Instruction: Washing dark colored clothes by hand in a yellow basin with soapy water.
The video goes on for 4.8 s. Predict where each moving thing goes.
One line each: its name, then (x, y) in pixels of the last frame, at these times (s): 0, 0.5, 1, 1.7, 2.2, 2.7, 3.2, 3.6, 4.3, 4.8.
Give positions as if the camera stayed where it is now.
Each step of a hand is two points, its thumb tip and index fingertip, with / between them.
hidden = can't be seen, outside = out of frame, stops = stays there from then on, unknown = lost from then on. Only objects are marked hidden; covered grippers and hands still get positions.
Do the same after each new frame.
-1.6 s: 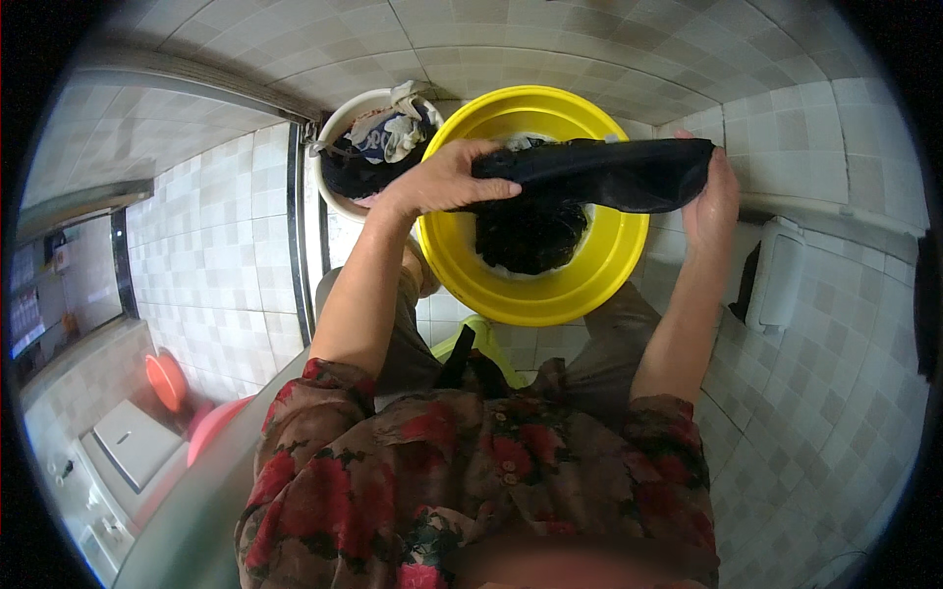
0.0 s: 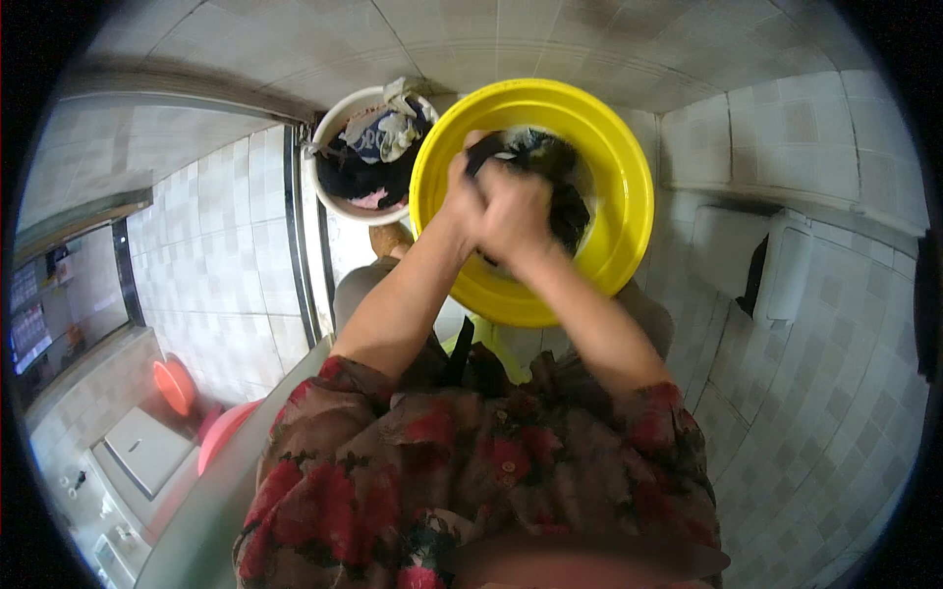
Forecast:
black garment with white label: (498, 159) (516, 158) (509, 165) (563, 162) (552, 143) (504, 166) (525, 159) (553, 147) (484, 165) (543, 180)
left hand: (518, 157)/(518, 158) (476, 92)/(508, 102) (488, 146)/(502, 154) (532, 190)/(509, 147) (484, 100)/(540, 104) (520, 147)/(518, 151) (502, 108)/(526, 115) (545, 154)/(539, 129) (483, 127)/(528, 135) (517, 140)/(545, 147)
right hand: (495, 157)/(510, 167) (535, 146)/(535, 140) (468, 170)/(478, 181) (603, 146)/(591, 139) (608, 128)/(598, 125) (480, 197)/(496, 199) (509, 164)/(532, 135) (589, 114)/(592, 111) (475, 199)/(500, 183) (540, 130)/(561, 134)

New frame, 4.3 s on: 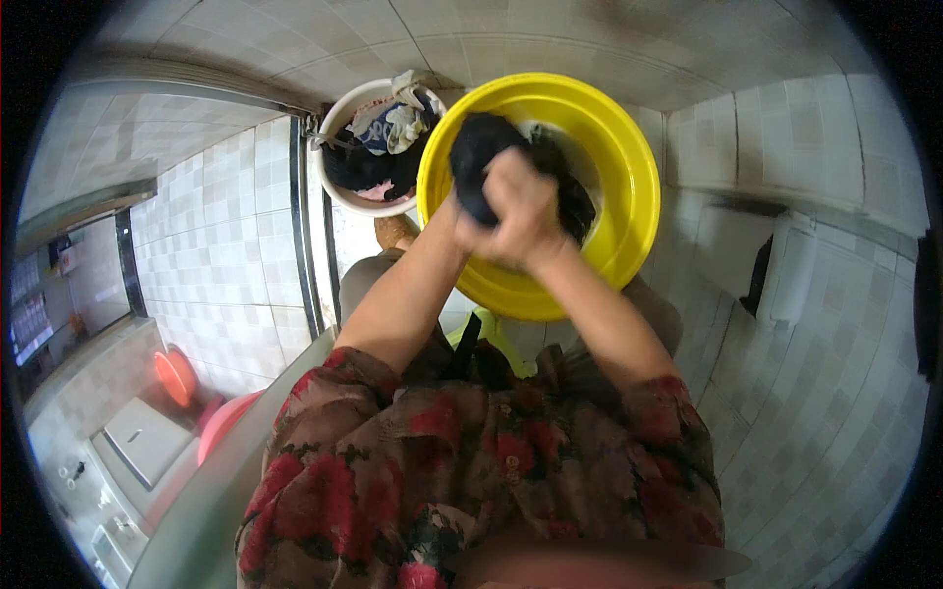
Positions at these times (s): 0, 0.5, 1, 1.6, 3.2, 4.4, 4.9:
black garment with white label: (486, 158) (545, 173) (574, 154) (506, 142) (508, 163) (532, 170) (550, 178)
left hand: (486, 119)/(530, 128) (520, 133)/(547, 140) (565, 194)/(557, 152) (487, 104)/(517, 107) (525, 155)/(533, 149) (525, 143)/(547, 150) (541, 144)/(563, 146)
right hand: (477, 191)/(502, 176) (543, 123)/(564, 127) (610, 104)/(590, 108) (529, 177)/(526, 144) (490, 180)/(510, 183) (536, 129)/(547, 133) (562, 110)/(574, 108)

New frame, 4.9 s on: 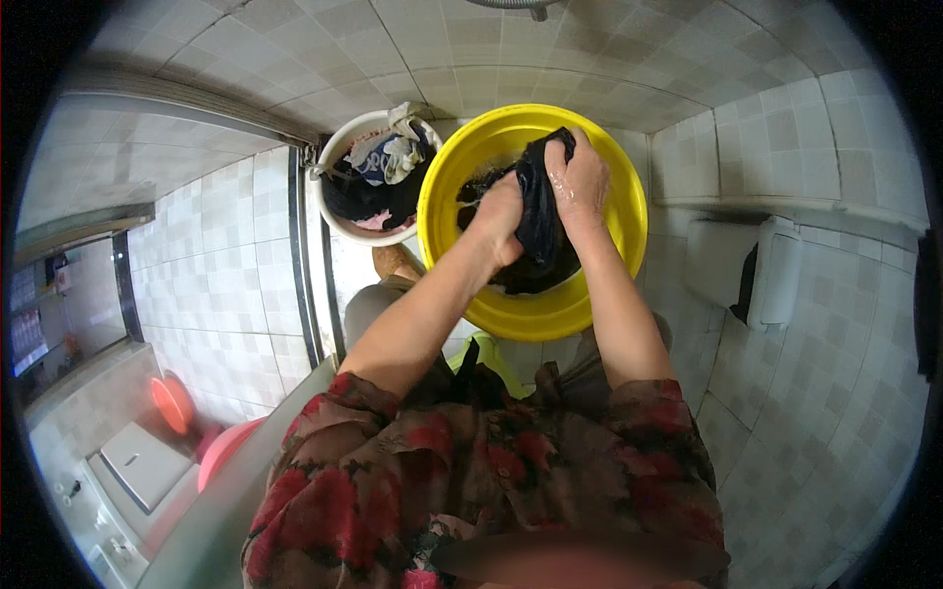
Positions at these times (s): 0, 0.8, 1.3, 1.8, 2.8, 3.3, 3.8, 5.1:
black garment with white label: (541, 203) (513, 187) (518, 178) (595, 156) (493, 164) (456, 183) (479, 177) (517, 181)
left hand: (531, 170)/(552, 172) (508, 189)/(503, 177) (503, 140)/(506, 121) (500, 191)/(492, 161) (472, 166)/(494, 162) (455, 161)/(483, 154) (474, 168)/(498, 169) (512, 143)/(523, 145)
right hand: (550, 137)/(560, 135) (462, 217)/(482, 209) (536, 168)/(549, 140) (652, 136)/(649, 115) (474, 185)/(495, 174) (447, 230)/(455, 193) (463, 206)/(481, 184) (529, 188)/(523, 124)

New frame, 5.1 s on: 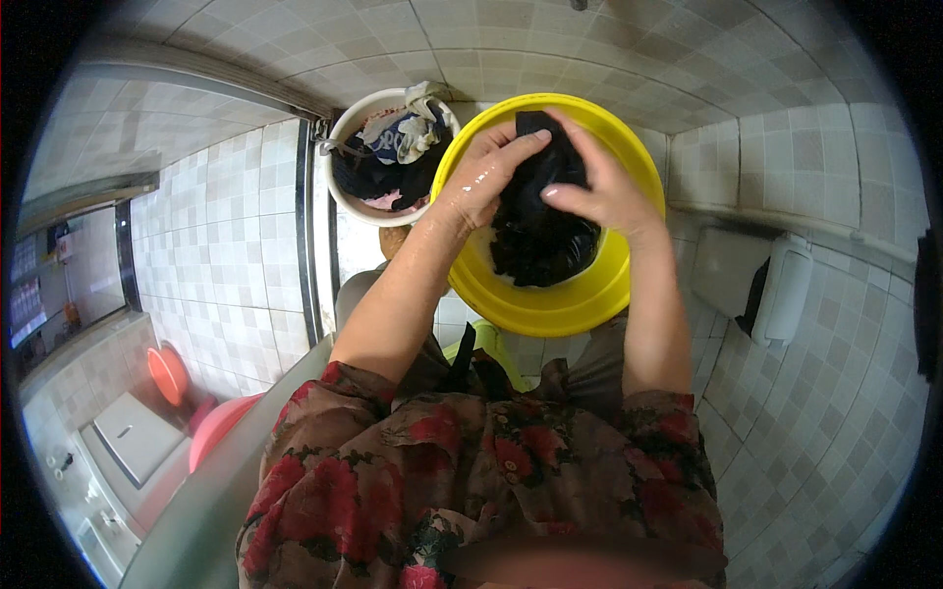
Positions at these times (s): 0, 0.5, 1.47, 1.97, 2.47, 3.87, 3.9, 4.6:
black garment with white label: (542, 174) (611, 151) (503, 158) (573, 193) (547, 168) (478, 170) (490, 171) (525, 171)
left hand: (541, 134)/(552, 137) (580, 216)/(578, 181) (517, 146)/(536, 152) (557, 151)/(579, 162) (559, 150)/(544, 124) (467, 145)/(503, 143) (483, 142)/(518, 143) (530, 131)/(532, 121)
right hand: (555, 182)/(553, 116) (655, 126)/(643, 110) (498, 179)/(515, 178) (578, 118)/(586, 122) (557, 164)/(560, 138) (488, 189)/(502, 152) (505, 179)/(522, 148) (547, 181)/(556, 145)

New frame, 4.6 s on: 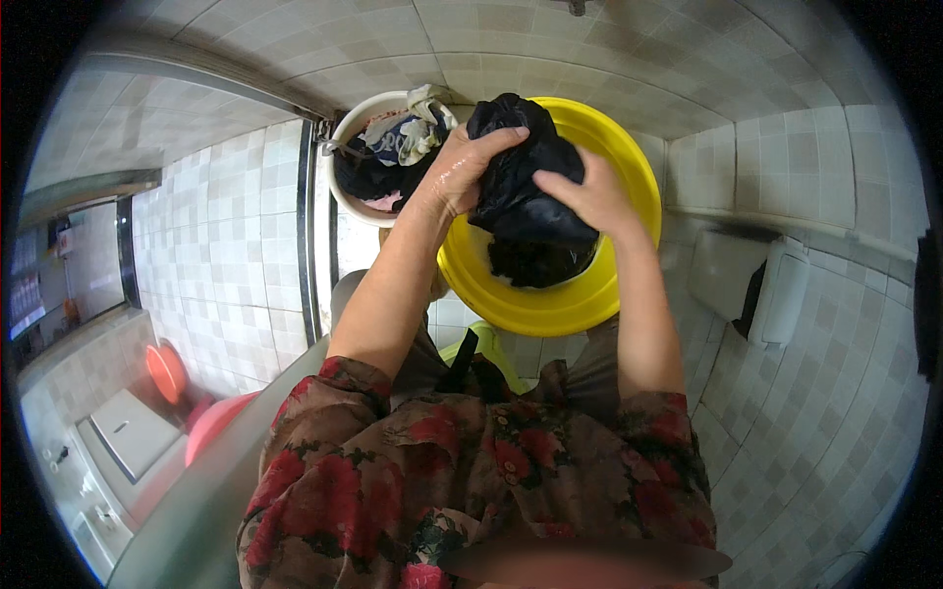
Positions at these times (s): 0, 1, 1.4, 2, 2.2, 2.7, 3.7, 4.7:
black garment with white label: (523, 172) (507, 172) (517, 176) (552, 179) (547, 185) (540, 199) (523, 203) (542, 189)
left hand: (528, 132)/(530, 122) (488, 119)/(535, 126) (492, 156)/(519, 157) (515, 158)/(499, 153) (524, 188)/(506, 180) (515, 190)/(491, 185) (500, 188)/(499, 192) (519, 181)/(526, 182)
right hand: (544, 182)/(554, 147) (469, 236)/(492, 202) (500, 185)/(527, 174) (577, 166)/(607, 145) (572, 187)/(594, 160) (538, 204)/(548, 198) (536, 191)/(543, 176) (546, 149)/(557, 148)

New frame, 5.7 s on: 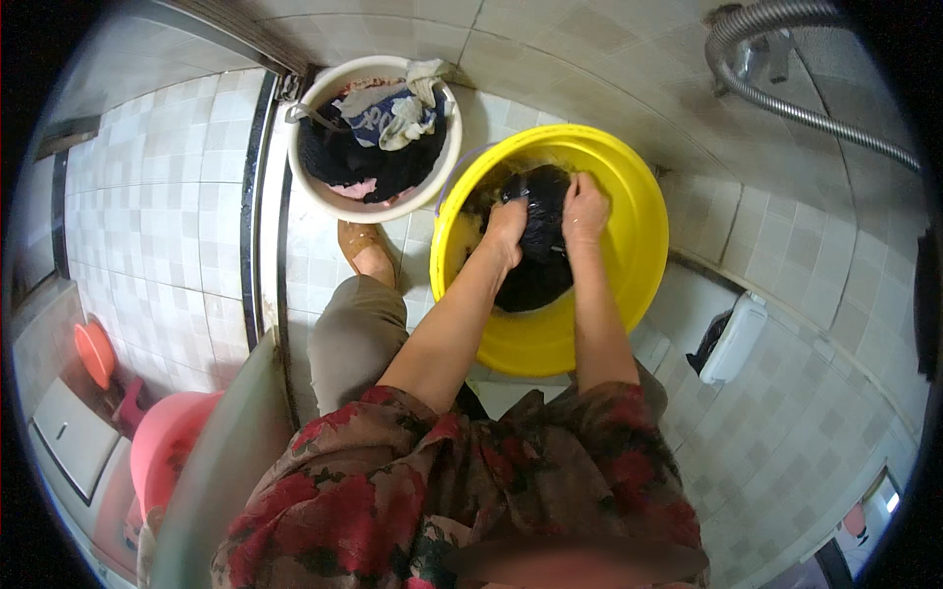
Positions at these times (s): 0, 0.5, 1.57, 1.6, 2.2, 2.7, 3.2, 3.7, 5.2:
black garment with white label: (541, 214) (523, 205) (595, 217) (601, 218) (582, 224) (550, 236) (417, 129) (354, 109) (354, 109)
dark wet garment: (532, 289) (532, 289) (532, 289) (532, 289) (532, 289) (532, 289) (532, 289) (532, 289) (506, 247)
left hand: (521, 194)/(531, 196) (499, 178)/(472, 176) (591, 202)/(645, 220) (597, 202)/(648, 224) (588, 293)/(583, 252) (540, 287)/(531, 262) (405, 140)/(416, 133) (342, 110)/(302, 85) (501, 212)/(474, 187)
right hand: (564, 174)/(567, 180) (542, 192)/(548, 178) (642, 222)/(612, 195) (649, 224)/(618, 199) (607, 202)/(608, 187) (560, 213)/(575, 207) (603, 202)/(593, 165) (597, 210)/(588, 198) (511, 221)/(513, 209)

